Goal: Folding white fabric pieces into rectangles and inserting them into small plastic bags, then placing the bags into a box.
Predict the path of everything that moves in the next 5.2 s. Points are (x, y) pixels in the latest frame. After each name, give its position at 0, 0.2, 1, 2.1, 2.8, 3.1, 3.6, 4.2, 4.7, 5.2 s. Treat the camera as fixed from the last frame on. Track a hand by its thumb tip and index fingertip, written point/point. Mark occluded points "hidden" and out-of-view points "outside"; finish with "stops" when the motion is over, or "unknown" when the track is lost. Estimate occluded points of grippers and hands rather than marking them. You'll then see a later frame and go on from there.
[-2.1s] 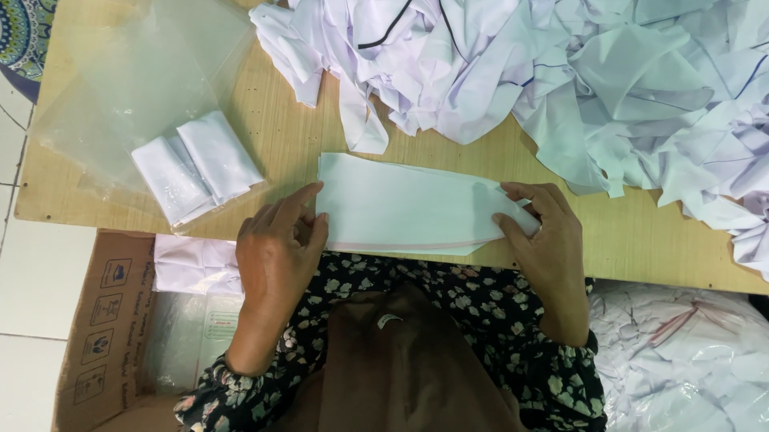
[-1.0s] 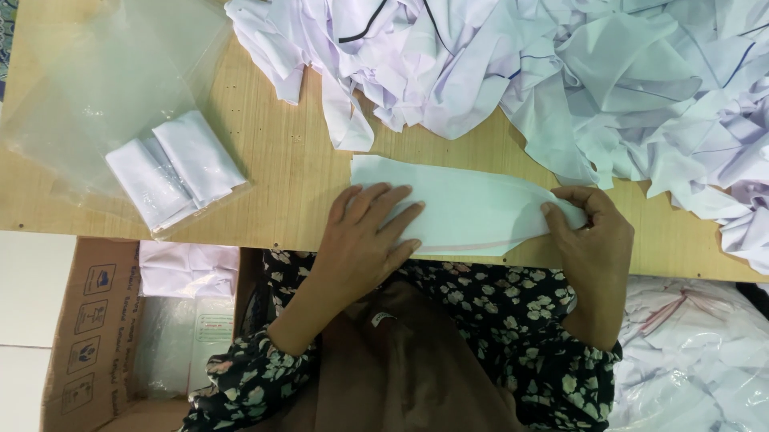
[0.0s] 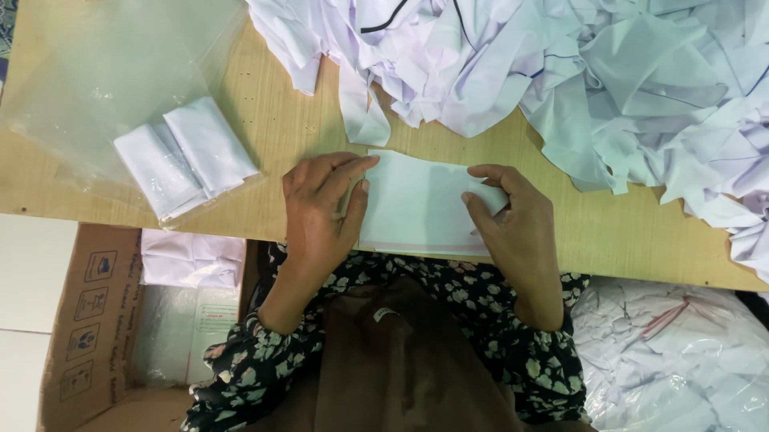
white fabric piece with red stripe: (427, 206) (411, 205) (427, 206) (421, 227) (419, 220) (420, 219) (423, 207) (423, 211) (426, 224) (456, 184)
left hand: (359, 178)/(376, 159) (360, 179)/(377, 159) (382, 189)/(388, 177) (411, 287)/(415, 276) (394, 231)/(396, 228) (419, 262)/(408, 249) (405, 206)/(402, 195) (402, 197)/(392, 189) (406, 209)/(408, 197) (429, 175)/(430, 171)
right hand: (467, 198)/(471, 175) (440, 193)/(439, 171) (514, 188)/(495, 170) (449, 268)/(447, 268) (436, 261)/(441, 240) (448, 252)/(445, 242) (446, 200)/(447, 185) (440, 202)/(442, 183) (441, 219)/(436, 199) (477, 183)/(470, 180)

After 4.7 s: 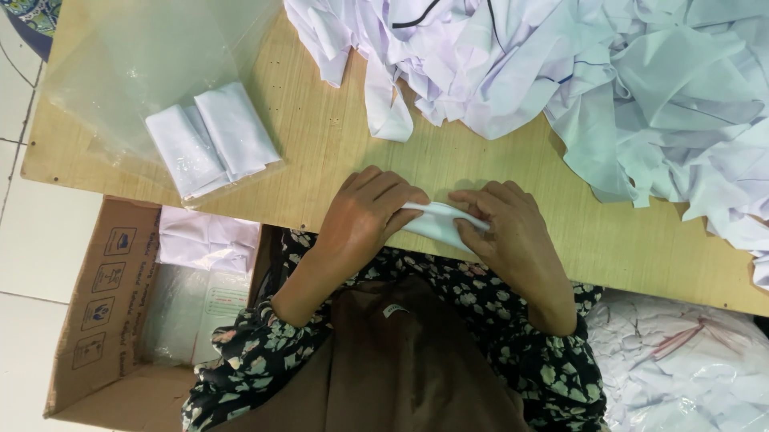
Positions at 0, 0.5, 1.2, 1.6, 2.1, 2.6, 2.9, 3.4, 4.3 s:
white fabric piece with red stripe: (440, 223) (473, 186) (478, 172) (470, 170) (464, 169) (476, 169) stops
clear plastic bag with folded white fabric: (205, 124) (205, 124) (205, 124) (205, 124) (205, 124) (205, 124) (202, 121) (205, 118) (315, 171)
left hand: (421, 207)/(425, 194) (448, 174)/(449, 170) (452, 217)/(459, 183) (447, 213)/(455, 182) (419, 224)/(426, 187) (206, 179)/(178, 149) (210, 179)/(200, 161) (215, 175)/(93, 139) (344, 154)/(337, 106)
right hand: (455, 220)/(452, 199) (494, 185)/(488, 182) (476, 205)/(492, 169) (451, 225)/(483, 162) (449, 214)/(476, 157) (262, 142)/(269, 100) (231, 113)/(255, 89) (257, 152)/(275, 116) (426, 224)/(416, 246)

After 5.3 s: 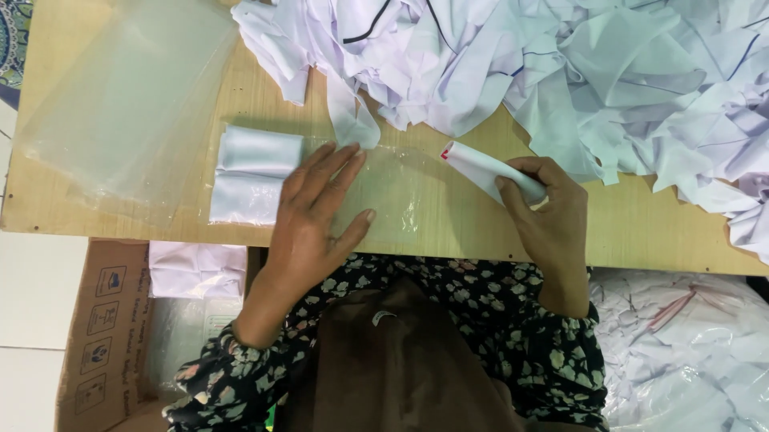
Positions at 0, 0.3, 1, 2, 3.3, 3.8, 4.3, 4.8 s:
white fabric piece with red stripe: (493, 175) (461, 214) (461, 194) (412, 199) (330, 172) (317, 164) (317, 157) (304, 143)
clear plastic bag with folded white fabric: (294, 182) (293, 184) (296, 187) (286, 190) (266, 192) (264, 186) (264, 179) (253, 170)
left hand: (371, 207)/(359, 155) (448, 239)/(434, 169) (427, 207)/(405, 171) (408, 213)/(402, 210) (376, 211)/(383, 194) (367, 219)/(364, 184) (362, 218)/(346, 165) (353, 194)/(341, 151)
right hand: (505, 179)/(505, 168) (472, 217)/(482, 199) (478, 200)/(480, 185) (433, 207)/(431, 194) (381, 235)/(372, 211) (429, 202)/(428, 191) (350, 229)/(352, 176) (429, 163)/(434, 120)

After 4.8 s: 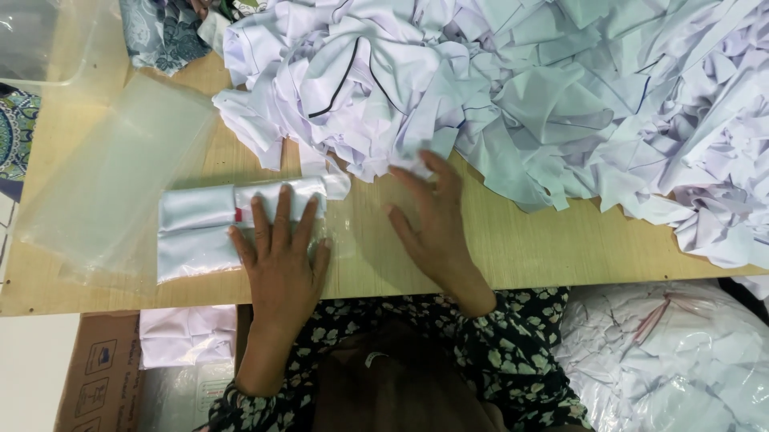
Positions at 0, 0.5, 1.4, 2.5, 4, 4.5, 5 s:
white fabric piece with blue stripe: (418, 142) (432, 164) (417, 261) (440, 266) (407, 239) (401, 262) (395, 244)
left hand: (328, 240)/(314, 202) (332, 231)/(324, 202) (369, 237)/(366, 228) (419, 278)/(414, 259) (325, 206)/(329, 204) (311, 231)/(325, 214) (295, 222)/(307, 213)
right hand: (391, 204)/(391, 168) (406, 222)/(403, 211) (488, 222)/(484, 213) (460, 240)/(446, 229) (491, 196)/(486, 202) (474, 246)/(482, 233) (456, 225)/(461, 216)

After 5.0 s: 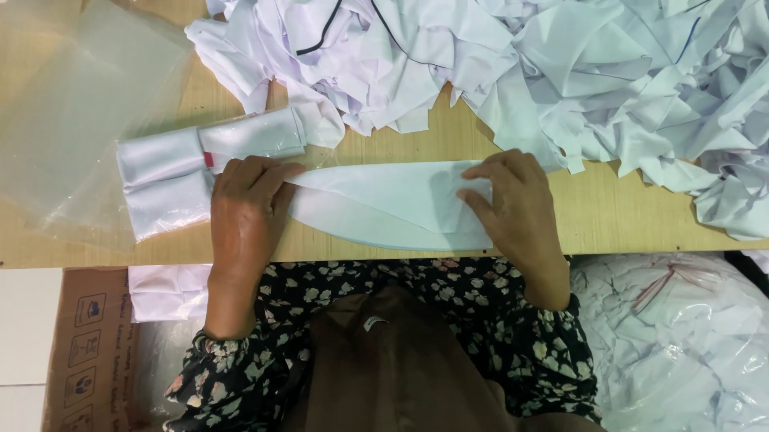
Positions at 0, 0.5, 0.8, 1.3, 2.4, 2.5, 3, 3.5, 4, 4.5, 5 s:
white fabric piece with blue stripe: (394, 206) (391, 203) (391, 203) (391, 203) (403, 208) (403, 209) (397, 208) (396, 211) (393, 214) (401, 215) (420, 213)
left hand: (286, 178)/(298, 169) (280, 176)/(285, 168) (283, 176)/(287, 168) (284, 175)/(288, 167) (422, 215)/(436, 190) (435, 221)/(434, 188) (417, 224)/(414, 228) (406, 251)/(416, 226) (386, 219)/(382, 178) (335, 189)/(326, 190) (376, 195)/(376, 178)
right hand: (461, 188)/(468, 177) (446, 232)/(448, 221) (448, 227)/(454, 224) (450, 225)/(455, 221) (465, 198)/(466, 196) (468, 198)/(467, 197) (468, 231)/(465, 234) (465, 249)/(464, 221) (394, 271)/(415, 193) (350, 287)/(358, 201) (364, 273)/(400, 198)

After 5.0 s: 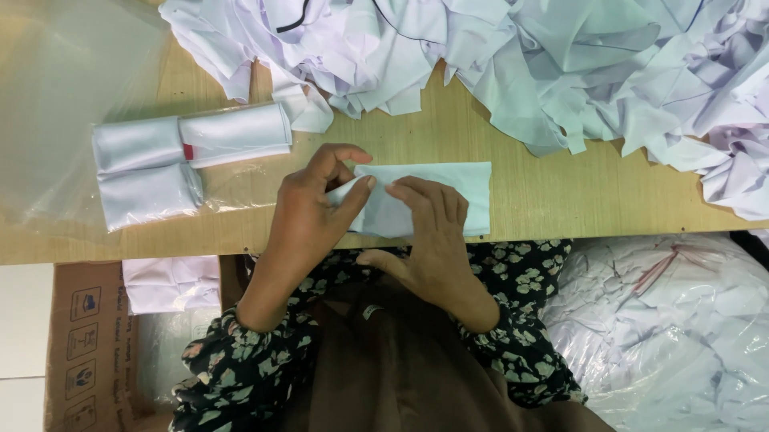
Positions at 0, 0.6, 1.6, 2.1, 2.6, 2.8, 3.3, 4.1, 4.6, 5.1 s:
white fabric piece with blue stripe: (411, 199) (428, 201) (436, 209) (441, 200) (438, 211) (424, 214) (432, 215) (442, 203) (435, 219) (429, 242)
left hand: (364, 181)/(364, 162) (384, 179)/(401, 174) (384, 210)/(384, 210) (436, 260)/(417, 243) (415, 207)/(431, 195) (413, 204)/(417, 168) (418, 256)/(414, 213) (426, 193)/(424, 174) (432, 245)/(429, 225) (431, 258)/(436, 184)
right hand: (356, 262)/(390, 184) (438, 190)/(438, 162) (456, 190)/(471, 181) (434, 168)/(456, 148) (451, 179)/(454, 167) (446, 193)/(432, 186) (411, 267)/(426, 227) (459, 204)/(465, 186) (458, 201)/(451, 200) (437, 217)/(435, 229)

